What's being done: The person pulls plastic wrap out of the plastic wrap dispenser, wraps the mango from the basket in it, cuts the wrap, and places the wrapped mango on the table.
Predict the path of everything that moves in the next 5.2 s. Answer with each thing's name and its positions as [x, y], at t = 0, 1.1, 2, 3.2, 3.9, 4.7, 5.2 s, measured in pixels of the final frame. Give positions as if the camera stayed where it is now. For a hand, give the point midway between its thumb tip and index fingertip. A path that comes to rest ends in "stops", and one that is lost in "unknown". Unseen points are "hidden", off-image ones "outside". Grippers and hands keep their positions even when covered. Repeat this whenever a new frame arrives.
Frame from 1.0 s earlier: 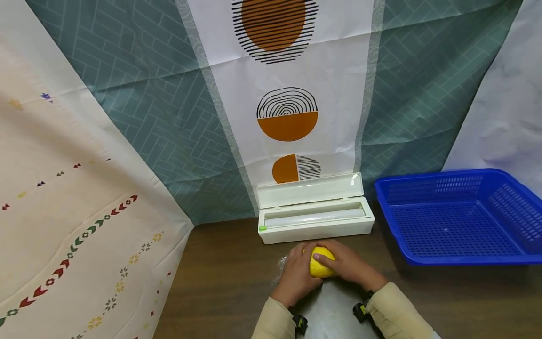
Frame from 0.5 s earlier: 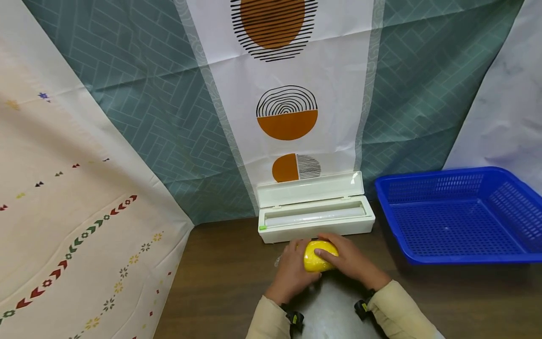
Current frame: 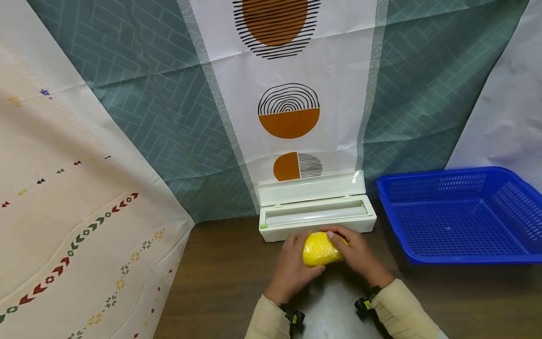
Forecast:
yellow mango in plastic wrap: [323, 249] [326, 245] [320, 244] [311, 243] [307, 244] stops
left hand: [316, 250] [318, 246] [315, 244] [294, 232] [286, 229] stops
right hand: [323, 233] [332, 223] [321, 229] stops

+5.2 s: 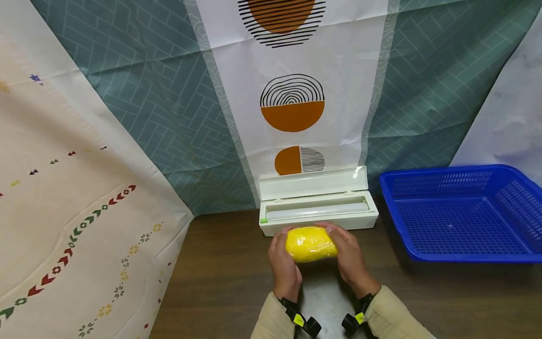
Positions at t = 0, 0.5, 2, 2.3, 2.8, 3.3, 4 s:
yellow mango in plastic wrap: [311, 244] [313, 241] [316, 246] [316, 249] [317, 253] stops
left hand: [287, 229] [287, 226] [306, 247] [307, 251] stops
right hand: [320, 226] [322, 222] [321, 245] [322, 249] [323, 254] stops

